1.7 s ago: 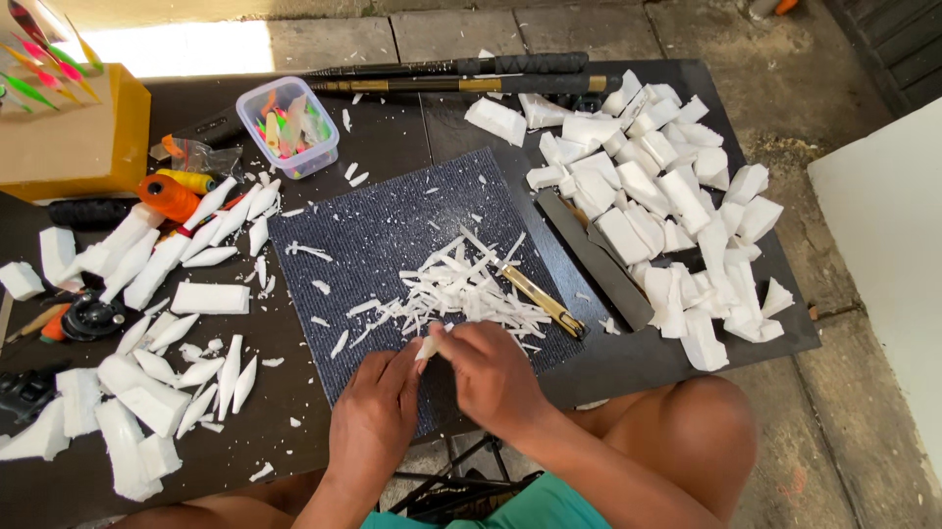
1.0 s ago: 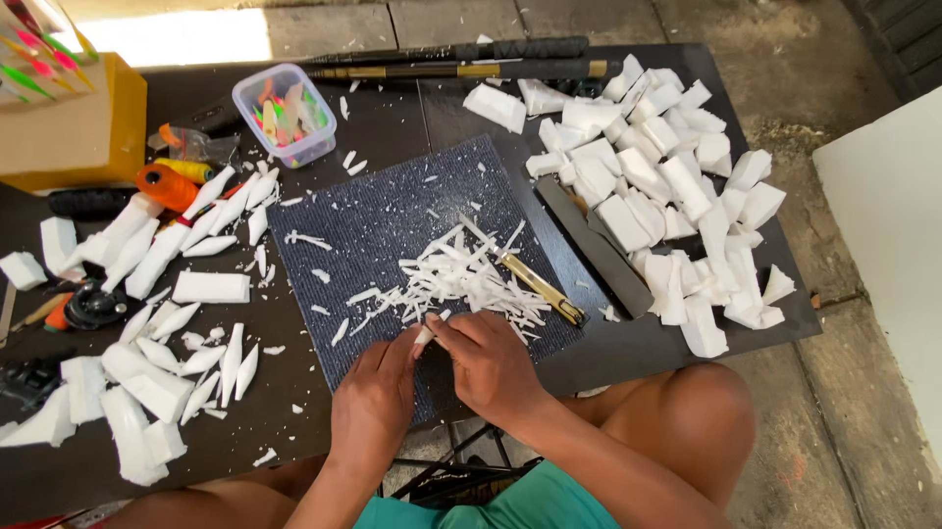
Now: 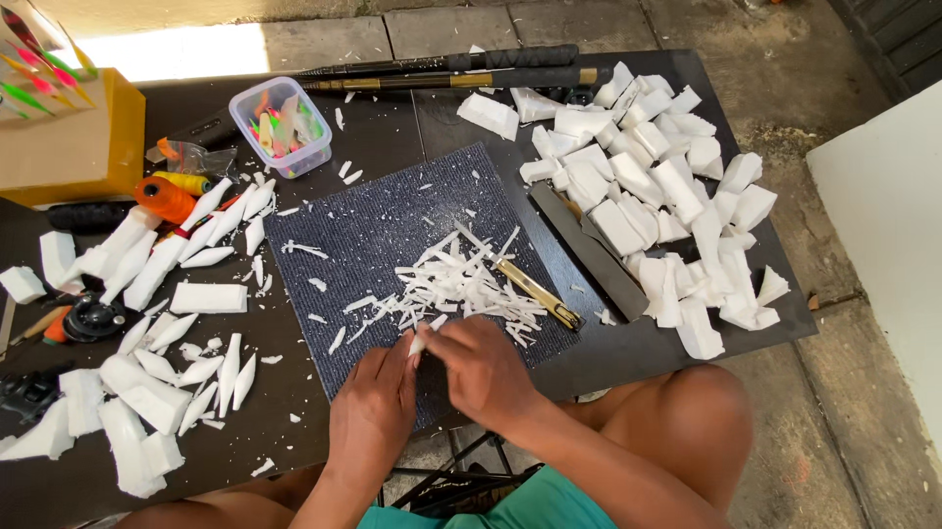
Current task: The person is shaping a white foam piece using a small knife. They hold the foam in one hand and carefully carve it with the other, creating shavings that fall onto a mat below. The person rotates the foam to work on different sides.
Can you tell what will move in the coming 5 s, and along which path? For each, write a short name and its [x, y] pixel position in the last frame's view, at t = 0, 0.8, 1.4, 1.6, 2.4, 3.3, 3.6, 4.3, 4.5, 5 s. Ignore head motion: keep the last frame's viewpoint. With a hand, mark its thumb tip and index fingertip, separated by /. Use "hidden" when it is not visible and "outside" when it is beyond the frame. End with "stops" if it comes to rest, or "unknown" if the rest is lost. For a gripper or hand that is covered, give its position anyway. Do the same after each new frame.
right hand: [453, 351]/[419, 329] [450, 350]/[417, 332] [460, 340]/[431, 306] [463, 346]/[430, 318] [470, 334]/[443, 309] [466, 347]/[432, 320] [462, 348]/[420, 318] [465, 336]/[439, 311] [457, 354]/[427, 329] [460, 332]/[451, 313]

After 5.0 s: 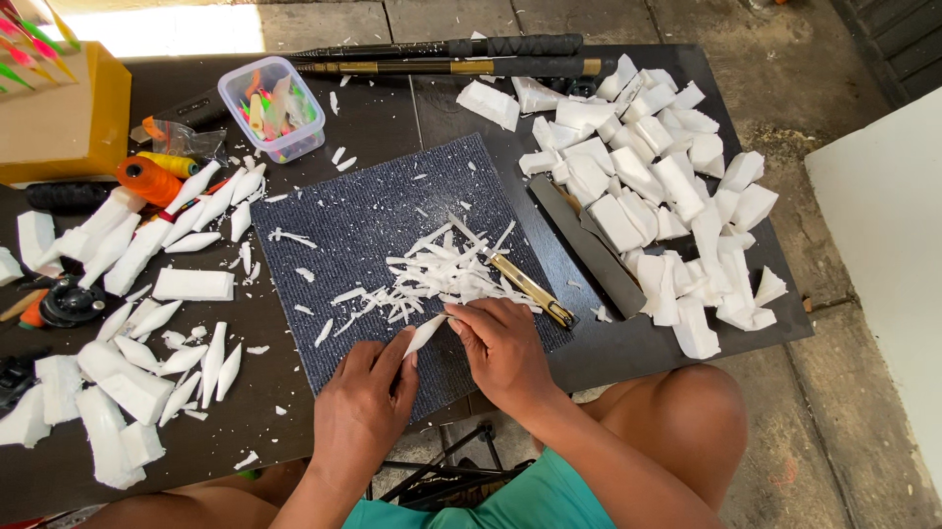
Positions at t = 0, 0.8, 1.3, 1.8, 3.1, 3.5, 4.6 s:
small brown sandpaper scrap: hidden [475, 330] [460, 339] [454, 347] hidden hidden hidden
right hand: [454, 326]/[445, 306] [477, 340]/[472, 334] [469, 352]/[453, 334] [463, 359]/[454, 339] [439, 358]/[423, 329] [451, 354]/[426, 328] [452, 356]/[422, 317]

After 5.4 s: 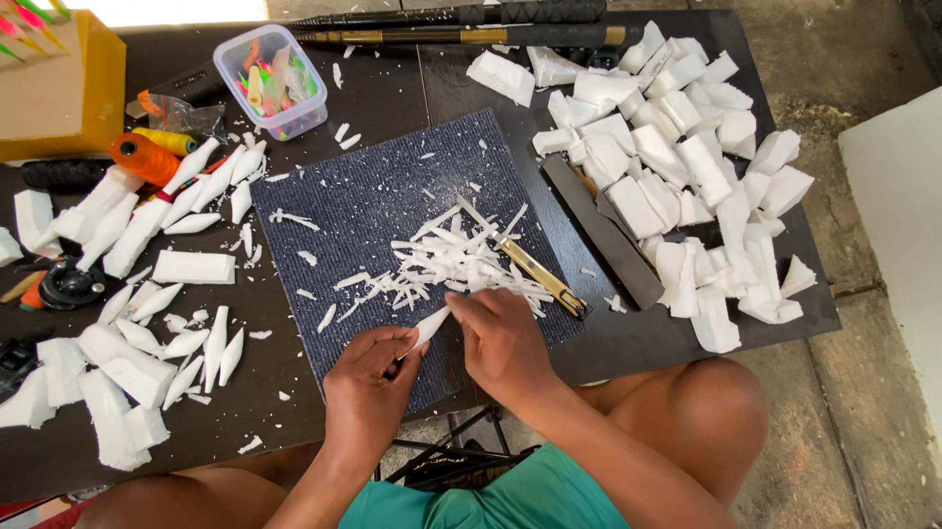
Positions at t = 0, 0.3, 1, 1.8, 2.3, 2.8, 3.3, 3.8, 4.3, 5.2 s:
white spindle-shaped foam piece: [427, 328] [426, 330] [364, 305] [389, 310] [430, 331] [444, 337] [451, 329] [419, 355] [416, 340] [425, 343]
small brown sandpaper scrap: hidden hidden hidden hidden hidden hidden hidden hidden [458, 327] [435, 344]
left hand: [419, 356]/[416, 336] [419, 355]/[413, 331] [341, 336]/[367, 310] [372, 346]/[389, 307] [415, 365]/[419, 328] [366, 355]/[367, 305] [365, 367]/[347, 316] [428, 377]/[427, 344] [420, 367]/[404, 325] [403, 366]/[419, 332]
right hand: [466, 318]/[451, 296] [463, 322]/[448, 294] [478, 330]/[470, 298] [468, 337]/[456, 308] [468, 344]/[464, 301] [476, 336]/[481, 292] [478, 332]/[485, 285] [446, 367]/[443, 330] [465, 343]/[458, 314] [435, 339]/[442, 336]

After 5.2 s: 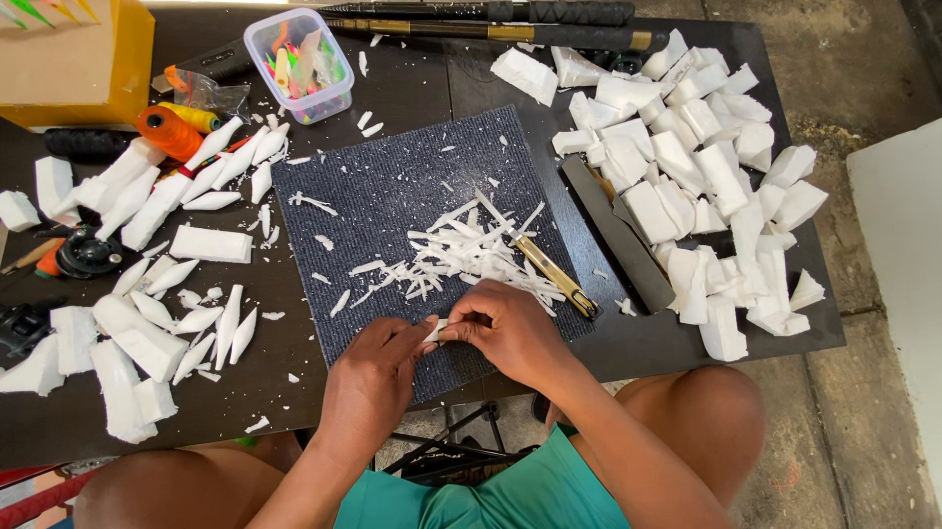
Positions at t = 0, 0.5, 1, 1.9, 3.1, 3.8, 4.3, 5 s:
small brown sandpaper scrap: [446, 334] [452, 322] [459, 324] [451, 323] [467, 318] [472, 320] [449, 328] [459, 328]
left hand: [412, 354]/[430, 321] [406, 351]/[428, 317] [409, 351]/[427, 318] [405, 347]/[425, 321] [408, 344]/[423, 318] [408, 345]/[425, 320] [400, 345]/[429, 316] [427, 332]/[427, 319]
right hand: [447, 328]/[454, 326] [452, 323]/[459, 326] [464, 320]/[466, 323] [456, 319]/[456, 324] [479, 308]/[479, 318] [482, 311]/[481, 321] [457, 319]/[458, 324] [452, 333]/[465, 326]

